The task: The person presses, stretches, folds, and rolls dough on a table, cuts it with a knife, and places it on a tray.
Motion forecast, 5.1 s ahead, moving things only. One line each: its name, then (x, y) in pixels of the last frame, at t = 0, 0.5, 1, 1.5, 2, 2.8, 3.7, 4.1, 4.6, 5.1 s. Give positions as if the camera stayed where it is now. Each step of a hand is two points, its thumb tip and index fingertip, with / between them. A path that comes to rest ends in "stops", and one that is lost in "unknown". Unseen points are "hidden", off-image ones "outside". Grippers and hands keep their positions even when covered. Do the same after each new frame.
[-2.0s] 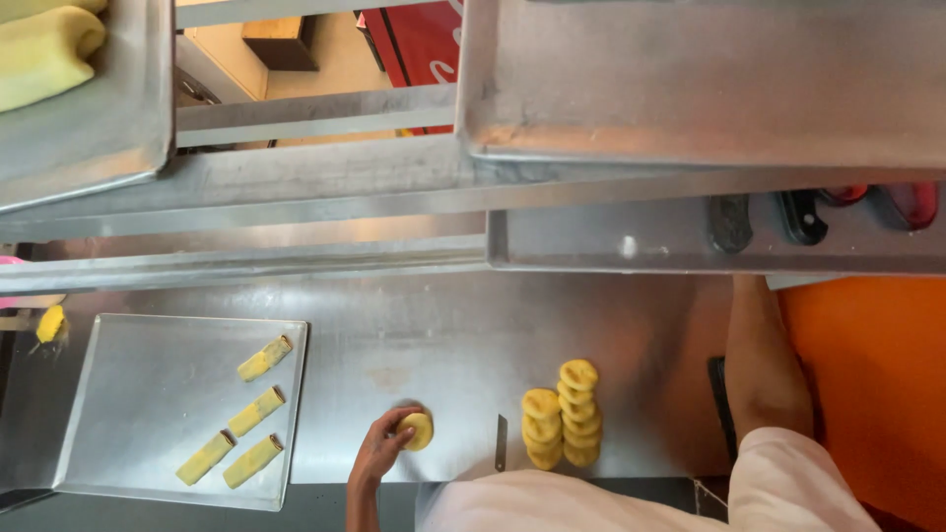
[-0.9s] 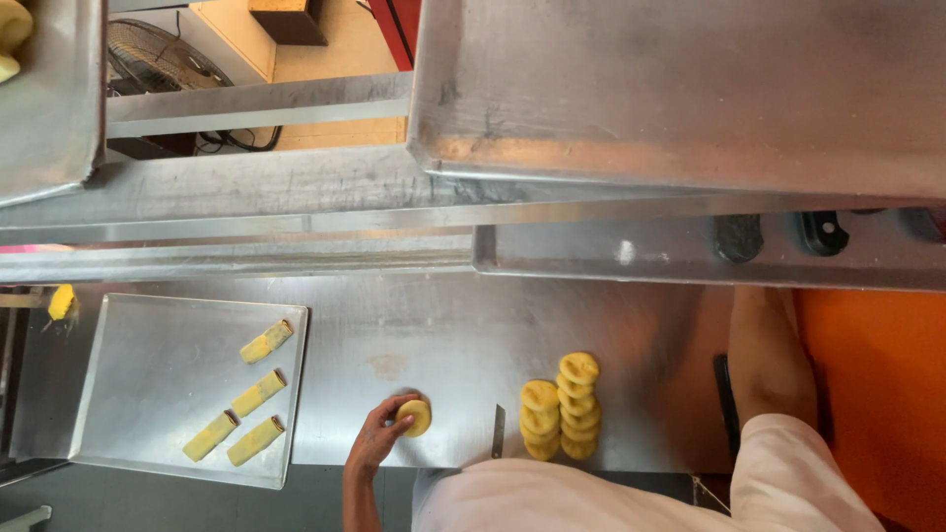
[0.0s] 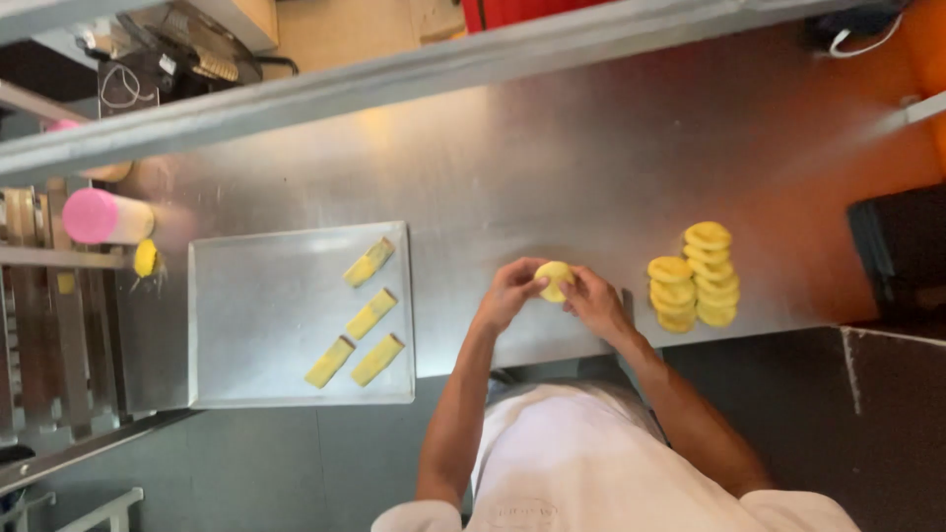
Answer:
yellow dough piece: (554, 281) (512, 302) (520, 303) (521, 300) (533, 316) (530, 304) (516, 319) (521, 303) (487, 289) (539, 331)
left hand: (552, 279)/(551, 264) (492, 292)/(485, 277) (522, 328)/(504, 311) (520, 337)/(521, 330) (529, 267)/(524, 262) (536, 232)/(523, 241) (506, 346)/(506, 342) (500, 305)/(496, 307) (455, 281)/(442, 268) (528, 355)/(530, 321)
right hand: (561, 283)/(562, 274) (480, 245)/(496, 207) (486, 248)/(480, 237) (533, 329)/(528, 324) (515, 394)/(523, 349) (519, 390)/(523, 341) (520, 299)/(514, 284) (540, 297)/(544, 295) (449, 264)/(458, 228) (549, 358)/(543, 325)

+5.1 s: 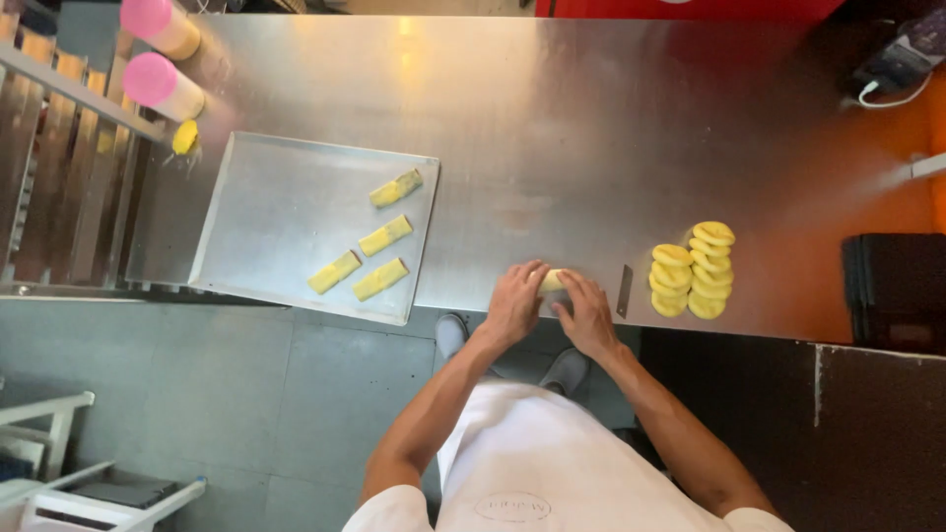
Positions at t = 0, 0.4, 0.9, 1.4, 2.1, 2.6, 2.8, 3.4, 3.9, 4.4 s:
yellow dough piece: (553, 279) (544, 279) (580, 250) (548, 272) (522, 255) (503, 259) (523, 261) (532, 257) (541, 264) (523, 256)
small metal knife blade: (624, 290) (624, 290) (624, 290) (624, 290) (624, 290) (624, 290) (624, 290) (624, 290) (619, 278) (557, 314)
left hand: (538, 300)/(548, 266) (536, 296)/(542, 266) (568, 255)/(573, 227) (530, 267)/(530, 254) (500, 257)/(503, 249) (480, 252)/(484, 232) (534, 294)/(527, 254) (545, 288)/(540, 250) (589, 320)/(579, 267) (499, 288)/(507, 250)
right hand: (556, 308)/(558, 274) (543, 296)/(550, 267) (598, 259)/(603, 235) (571, 273)/(573, 259) (503, 280)/(520, 244) (477, 287)/(494, 248) (518, 302)/(535, 255) (526, 290)/(543, 246) (624, 275)/(655, 312) (553, 311)/(550, 311)

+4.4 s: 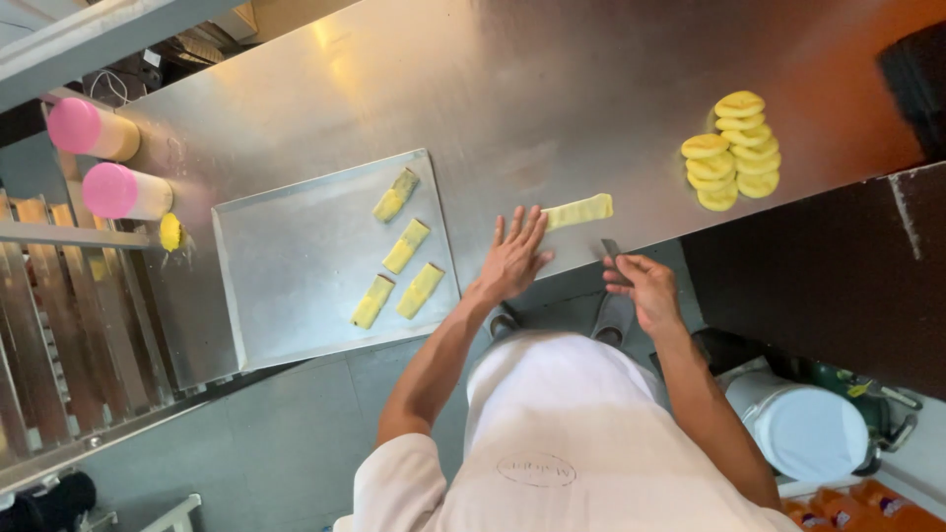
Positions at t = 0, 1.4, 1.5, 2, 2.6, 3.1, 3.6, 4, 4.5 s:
yellow dough piece: (565, 214) (575, 218) (572, 219) (544, 219) (549, 223) (484, 224) (487, 226) (538, 227) (550, 232)
small metal knife blade: (615, 257) (643, 222) (641, 220) (645, 213) (643, 225) stops
left hand: (552, 256)/(545, 215) (603, 226)/(602, 214) (579, 220)/(581, 202) (532, 223)/(533, 213) (546, 215)/(546, 213) (451, 202)/(437, 191) (414, 269)/(407, 256) (527, 221)/(522, 195) (524, 247)/(525, 234)
right hand: (617, 258)/(613, 259) (644, 241)/(664, 219) (656, 243)/(679, 218) (618, 244)/(631, 217) (552, 270)/(544, 232) (455, 190)/(455, 146) (460, 220)/(456, 186) (543, 185)/(540, 171) (568, 239)/(559, 220)

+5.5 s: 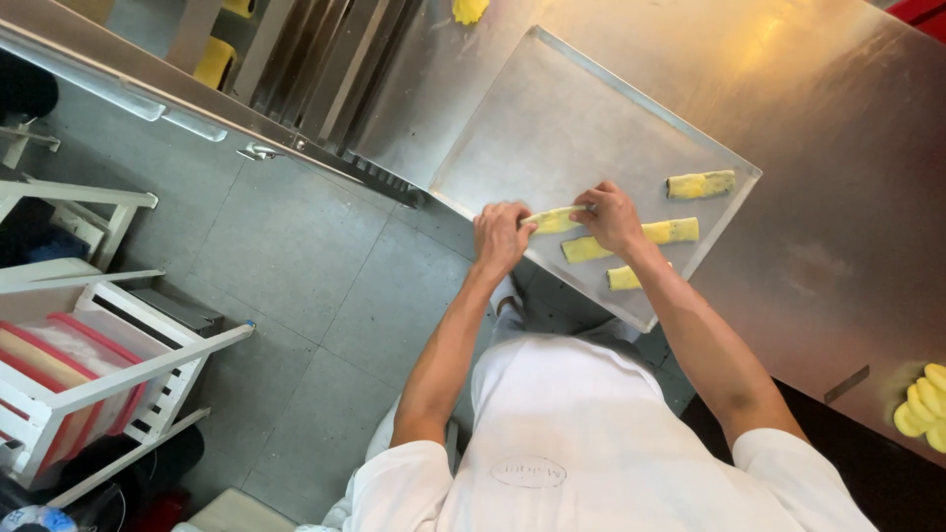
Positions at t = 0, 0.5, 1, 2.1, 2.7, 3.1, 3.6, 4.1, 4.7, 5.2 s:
yellow dough piece: outside outside outside (933, 376) (832, 324) (830, 331) (827, 322) (859, 363) (833, 323) (836, 352)
small metal knife blade: (847, 384) (847, 384) (865, 397) (847, 380) stops
left hand: (536, 229)/(528, 219) (569, 258)/(556, 215) (660, 301)/(657, 264) (927, 375)/(927, 359) (805, 298)/(816, 285) (802, 345)/(808, 324) (805, 348)/(803, 345) (870, 313)/(859, 300) (877, 300)/(882, 260) (809, 350)/(819, 348)
right hand: (572, 214)/(576, 204) (603, 234)/(608, 198) outside/(921, 428) outside outside (816, 264)/(837, 239) (799, 347)/(803, 343) (781, 403)/(820, 375) (757, 378)/(801, 345) (858, 369)/(886, 348)

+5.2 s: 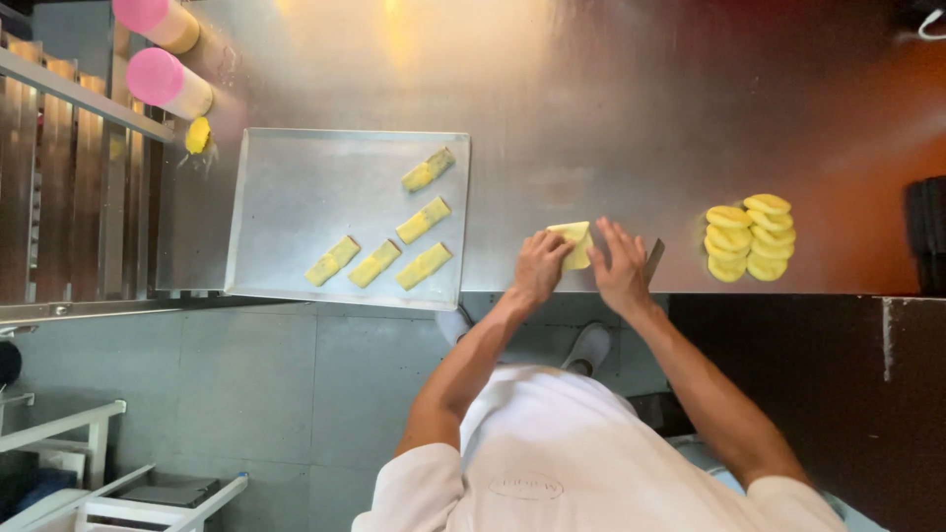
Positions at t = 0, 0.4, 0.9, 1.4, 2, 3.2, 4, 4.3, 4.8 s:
yellow dough piece: (571, 244) (542, 239) (569, 241) (536, 209) (569, 255) (607, 220) (539, 222) (535, 225) (568, 232)
left hand: (566, 253)/(572, 248) (533, 272)/(534, 264) (562, 253)/(556, 254) (505, 193)/(497, 183) (562, 271)/(569, 241) (582, 213)/(581, 199) (530, 225)/(529, 212) (472, 196)/(466, 172) (591, 273)/(566, 223)
right hand: (589, 249)/(600, 220) (503, 193)/(515, 164) (588, 255)/(591, 251) (502, 191)/(512, 157) (575, 267)/(569, 240) (635, 222)/(635, 206) (533, 254)/(552, 215) (492, 253)/(508, 216) (558, 268)/(568, 223)

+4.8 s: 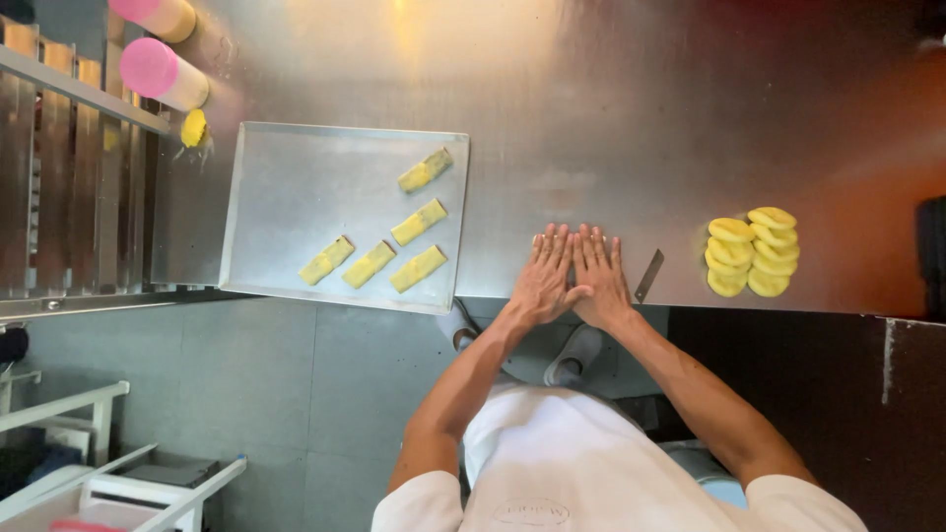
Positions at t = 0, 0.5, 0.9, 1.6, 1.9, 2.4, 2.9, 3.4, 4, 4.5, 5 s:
yellow dough piece: (573, 248) (579, 244) (578, 256) (565, 243) (565, 235) (575, 254) (541, 242) (552, 250) (524, 243) (471, 238) (533, 255)
small metal knife blade: (649, 275) (649, 275) (649, 274) (576, 263) (568, 248) (646, 285) (648, 271) (643, 284) stops
left hand: (596, 293)/(571, 238) (575, 257)/(568, 230) (641, 295)/(620, 246) (555, 253)/(561, 235) (552, 249)/(558, 238) (608, 257)/(607, 249) (538, 240)/(540, 233) (541, 245)/(545, 231) (524, 232)/(514, 204) (384, 253)/(374, 238) (524, 251)/(528, 225)
right hand: (562, 284)/(574, 238) (578, 271)/(586, 230) (657, 287)/(651, 304) (570, 278)/(575, 268) (563, 261)/(562, 255) (655, 304)/(658, 293) (630, 281)/(647, 260) (545, 292)/(540, 260) (520, 184)/(521, 162) (461, 196)/(475, 158) (541, 229)/(535, 213)

